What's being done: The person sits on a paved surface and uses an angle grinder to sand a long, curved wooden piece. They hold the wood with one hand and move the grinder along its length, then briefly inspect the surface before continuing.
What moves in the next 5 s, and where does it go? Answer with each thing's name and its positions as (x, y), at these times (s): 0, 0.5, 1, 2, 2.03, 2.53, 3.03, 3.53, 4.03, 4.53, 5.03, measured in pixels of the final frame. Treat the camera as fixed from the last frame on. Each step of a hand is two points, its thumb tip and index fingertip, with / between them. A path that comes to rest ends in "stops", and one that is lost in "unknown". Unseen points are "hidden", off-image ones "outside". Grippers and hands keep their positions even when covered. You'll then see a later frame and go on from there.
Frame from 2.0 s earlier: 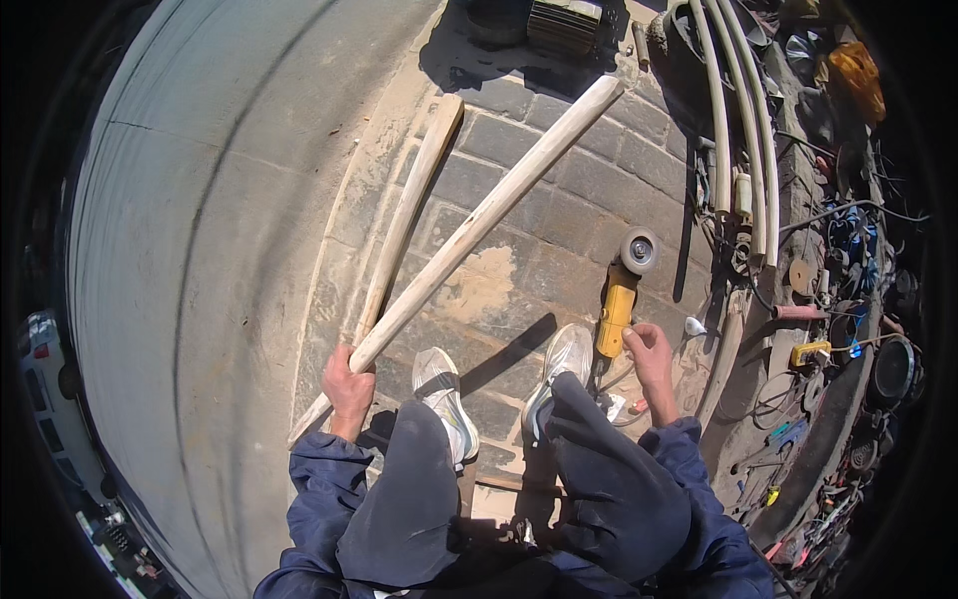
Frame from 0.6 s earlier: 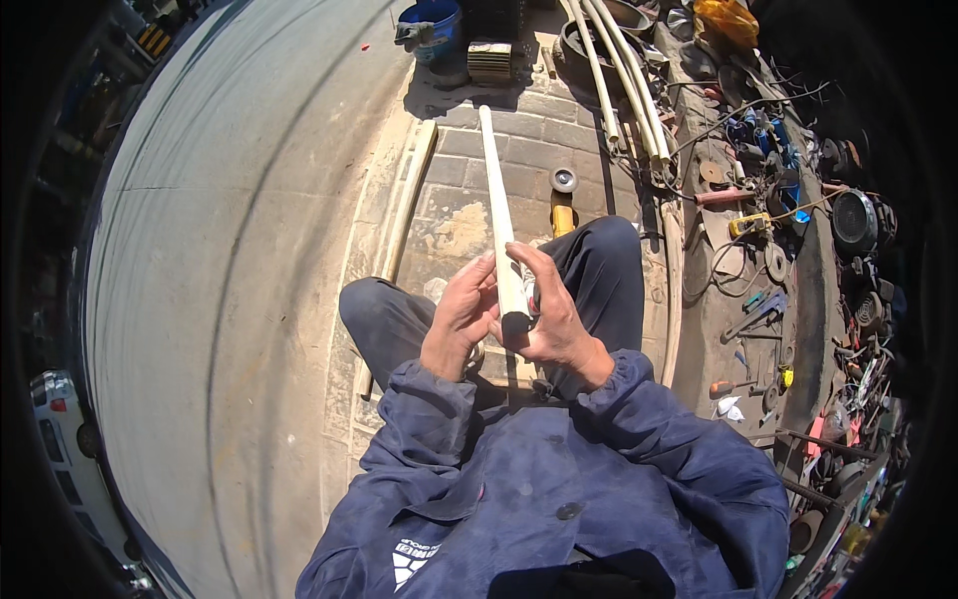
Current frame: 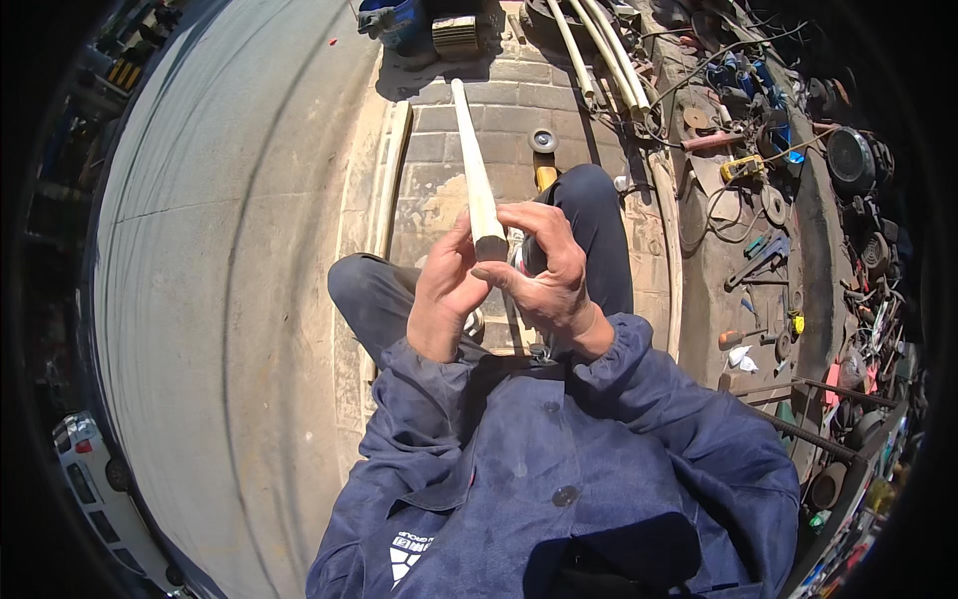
long pale wooden handle: (474, 168) (475, 172) (477, 179) (473, 177) (473, 177) (450, 175) (388, 170) (431, 215) (450, 241) (446, 236) (433, 195)
yellow angle grinder: (545, 166) (545, 166) (545, 166) (545, 166) (545, 166) (545, 166) (545, 166) (545, 166) (538, 166) (534, 161) (482, 145)
left hand: (458, 213)/(487, 209) (464, 231)/(486, 227) (458, 238)/(482, 236) (457, 234)/(483, 232) (457, 234)/(483, 232) (435, 185)/(459, 216) (378, 215)/(366, 226) (376, 353)/(372, 352) (390, 372)/(382, 365) (376, 350)/(366, 338) (505, 179)/(506, 190)
right hand: (472, 273)/(499, 216) (470, 287)/(493, 232) (476, 307)/(499, 252) (474, 305)/(497, 250) (474, 306)/(497, 250) (429, 322)/(441, 269) (393, 298)/(406, 251) (575, 211)/(593, 207) (543, 198)/(564, 193) (547, 196)/(557, 195) (491, 188)/(509, 186)

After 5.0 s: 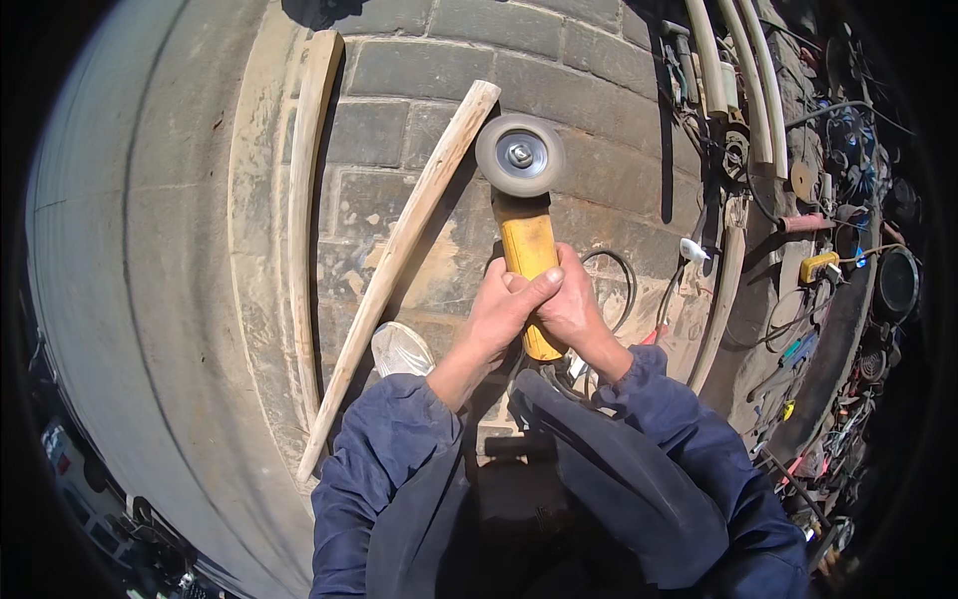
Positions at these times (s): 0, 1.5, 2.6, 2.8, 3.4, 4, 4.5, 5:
long pale wooden handle: (389, 267) (398, 260) (406, 247) (403, 248) (408, 240) (403, 245) stops
yellow angle grinder: (527, 232) (477, 196) (553, 119) (507, 179) (544, 133) (544, 128) (515, 161) (488, 202)
left hand: (546, 276)/(533, 263) (400, 298)/(372, 285) stops
right hand: (511, 278)/(537, 252) (508, 236)/(527, 199) (545, 153)/(573, 131) (513, 224)/(531, 188) (537, 174)/(559, 148) (540, 164)/(556, 138) (524, 198)/(545, 166) (497, 236)/(508, 195)

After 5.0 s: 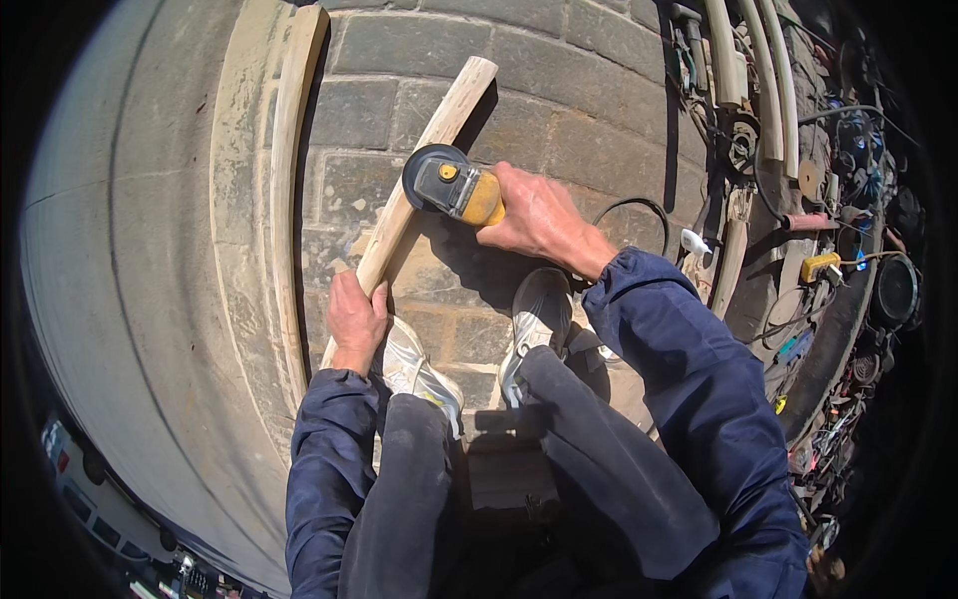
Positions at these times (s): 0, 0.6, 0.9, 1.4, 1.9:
yellow angle grinder: (474, 196) (460, 204) (556, 88) (469, 195) (526, 125)
right hand: (485, 225)/(498, 181) (478, 229)/(493, 191) (544, 114)/(571, 98) (478, 229)/(497, 190) (521, 159)/(550, 131)

